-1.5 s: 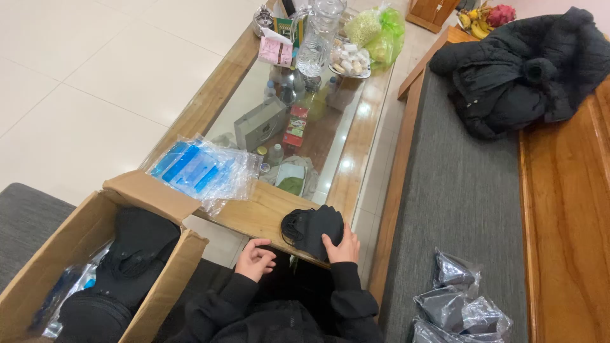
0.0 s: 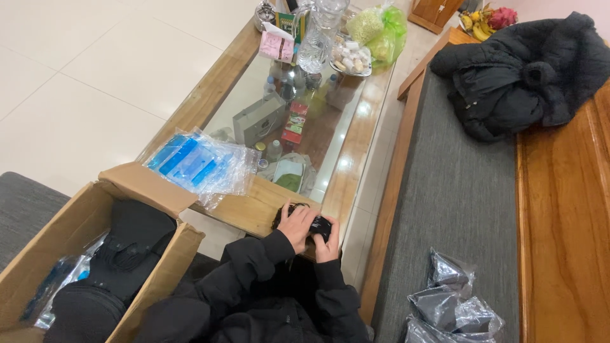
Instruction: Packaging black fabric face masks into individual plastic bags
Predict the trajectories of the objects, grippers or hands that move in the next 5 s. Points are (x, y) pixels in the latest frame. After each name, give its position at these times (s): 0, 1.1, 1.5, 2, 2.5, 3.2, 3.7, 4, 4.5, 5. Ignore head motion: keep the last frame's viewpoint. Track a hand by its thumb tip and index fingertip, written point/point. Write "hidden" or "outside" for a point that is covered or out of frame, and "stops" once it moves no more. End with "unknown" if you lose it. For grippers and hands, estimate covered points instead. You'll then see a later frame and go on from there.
stack of black face masks: (309, 227) (309, 226) (310, 229) (309, 227) (298, 248) (294, 261) (294, 264) (302, 266) (305, 267) (310, 265)
bunch of clear and blue plastic bags: (213, 169) (213, 169) (213, 169) (213, 169) (213, 169) (213, 169) (213, 169) (213, 169) (220, 171) (243, 193)
left hand: (306, 231)/(320, 213) (305, 228)/(320, 213) (309, 232)/(320, 217) (307, 227)/(287, 195) (302, 240)/(297, 221) (302, 254)/(293, 235) (292, 238)/(284, 238) (288, 241)/(280, 230) (264, 210)/(249, 187) (289, 232)/(292, 213)
right hand: (314, 234)/(323, 217) (317, 236)/(322, 219) (318, 236)/(325, 220) (310, 237)/(319, 225) (302, 251)/(307, 238) (299, 264)/(302, 253) (294, 268)/(300, 257) (305, 264)/(310, 262) (307, 270)/(313, 265) (315, 268)/(321, 264)

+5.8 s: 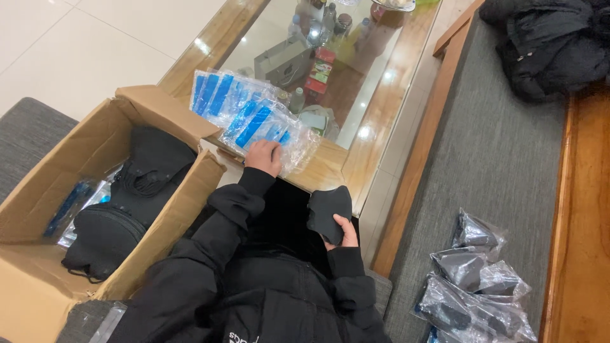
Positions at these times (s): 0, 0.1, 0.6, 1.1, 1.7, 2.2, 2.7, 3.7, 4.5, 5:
stack of black face masks: (330, 212) (331, 210) (315, 158) (301, 172) (304, 169) (310, 161) (308, 169) (354, 185) (390, 207) (388, 208)
clear plastic bag with blue strip: (276, 136) (277, 137) (272, 136) (274, 136) (277, 135) (292, 136) (303, 149) (357, 167) (398, 193) (396, 191)
bunch of clear and blue plastic bags: (265, 127) (266, 127) (260, 122) (260, 122) (268, 117) (286, 118) (286, 133) (303, 147) (316, 157) (329, 163)
left hand: (279, 147)/(279, 147) (276, 145)/(278, 144) (283, 160)/(286, 147) (279, 149)/(285, 140) (290, 157)/(292, 154) (301, 164)/(300, 165) (262, 156)/(271, 138) (293, 163)/(296, 155) (308, 171)/(309, 152) (320, 203)/(327, 180)
right hand: (332, 213)/(339, 209) (335, 212)/(341, 208) (315, 158)/(329, 146) (291, 171)/(302, 164) (295, 166)/(303, 159) (305, 154)/(311, 151) (313, 161)/(318, 161) (359, 190)/(355, 193) (399, 206)/(391, 209) (396, 210)/(390, 214)

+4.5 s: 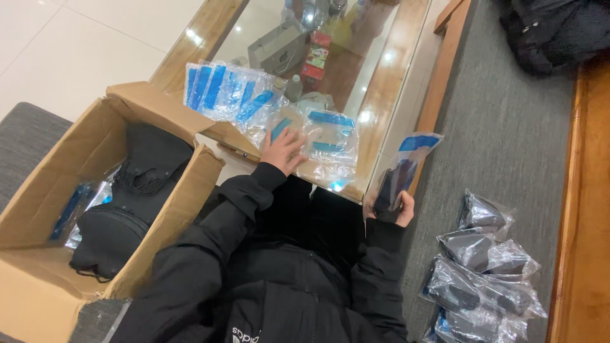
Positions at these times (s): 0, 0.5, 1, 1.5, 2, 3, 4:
stack of black face masks: (393, 189) (391, 189) (387, 187) (366, 183) (361, 181) (333, 175) (330, 192)
clear plastic bag with blue strip: (400, 173) (399, 172) (395, 170) (367, 166) (363, 165) (320, 159) (323, 186)
bunch of clear and blue plastic bags: (316, 143) (330, 148) (332, 146) (328, 152) (247, 79) (234, 81) (234, 81)
left hand: (308, 157)/(309, 138) (322, 189)/(329, 165) (330, 159)/(329, 147) (322, 128)/(319, 115) (231, 83)/(206, 55) (320, 164)/(311, 155) (306, 183)/(311, 172)
right hand: (402, 187)/(394, 190) (399, 191)/(394, 196) (397, 189)/(392, 192) (377, 182)/(373, 182) (372, 178)/(370, 184) (336, 181)/(344, 169) (350, 195)/(359, 174)

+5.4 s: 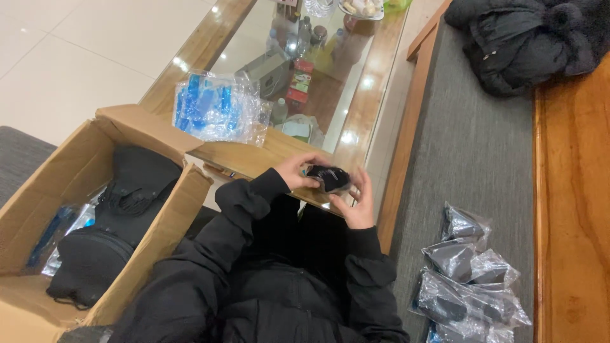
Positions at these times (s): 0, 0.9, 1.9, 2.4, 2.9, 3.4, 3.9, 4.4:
stack of black face masks: (328, 178) (335, 185) (426, 282) (433, 339) hidden hidden hidden hidden
clear plastic bag with blue strip: (327, 178) (336, 185) (420, 281) (429, 340) hidden hidden hidden (423, 319)
stack of black face masks: (88, 267) (88, 267) (88, 267) (88, 267) (88, 267) (88, 267) (106, 247) (110, 254)
right hand: (326, 198)/(361, 167) (328, 201)/(362, 174) (417, 283)/(433, 292) outside (415, 265)/(426, 261) (312, 233)/(307, 229) stops

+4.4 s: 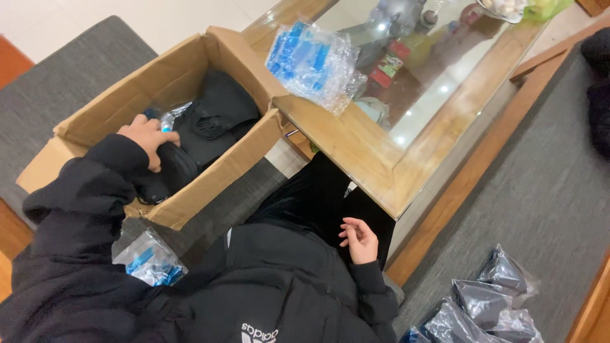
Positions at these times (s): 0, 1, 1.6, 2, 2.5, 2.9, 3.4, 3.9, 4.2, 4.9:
stack of black face masks: (166, 170) (289, 137) (387, 169) (383, 170) (399, 170) (357, 173) (349, 169) stops
left hand: (158, 173)/(174, 141) (287, 147)/(294, 131) (393, 178)/(406, 160) (385, 174)/(401, 162) (370, 188)/(362, 169) (366, 185)/(353, 165) (356, 182)/(342, 164) (357, 181)/(346, 165) (355, 180)/(348, 166) (352, 185)/(345, 164)
right hand: (347, 226)/(344, 219) (348, 202)/(359, 184) (385, 181)/(404, 171) (385, 183)/(397, 173) (391, 180)/(414, 176) (365, 185)/(383, 174) (359, 188)/(384, 173) (358, 186)/(381, 173) (359, 187)/(380, 173) (369, 186)/(370, 184)

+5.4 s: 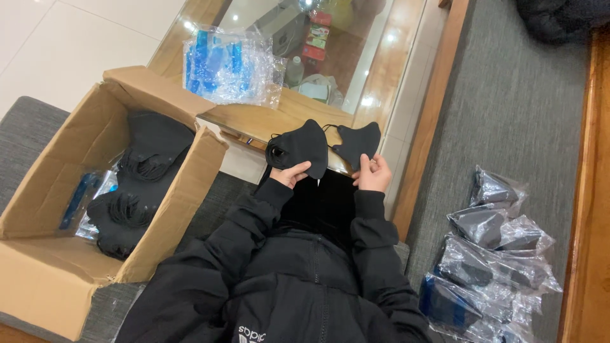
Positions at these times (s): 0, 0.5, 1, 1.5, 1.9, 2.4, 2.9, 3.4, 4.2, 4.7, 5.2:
stack of black face masks: (298, 150) (307, 149) (307, 148) (312, 153) (310, 158) (302, 150) (301, 148) (298, 145) (306, 148) (311, 155) (312, 162)
black fabric face mask: hidden hidden hidden hidden hidden (322, 148) (338, 145) (356, 143) stops
left hand: (314, 169)/(304, 155) (320, 163)/(307, 146) (320, 162)/(308, 144) (323, 169)/(313, 151) (324, 172)/(315, 154) (320, 166)/(310, 151) (318, 167)/(307, 150) (311, 164)/(308, 157) (318, 167)/(311, 150) (324, 171)/(314, 155) (325, 176)/(318, 161)
right hand: (363, 156)/(368, 155) (356, 160)/(365, 152) (335, 159)/(348, 144) (330, 158)/(346, 138) (329, 150)/(334, 137) (322, 167)/(323, 162) (347, 161)/(350, 157) (363, 160)/(368, 159) (323, 163)/(339, 146) (324, 155)/(341, 132) (328, 153)/(332, 147)

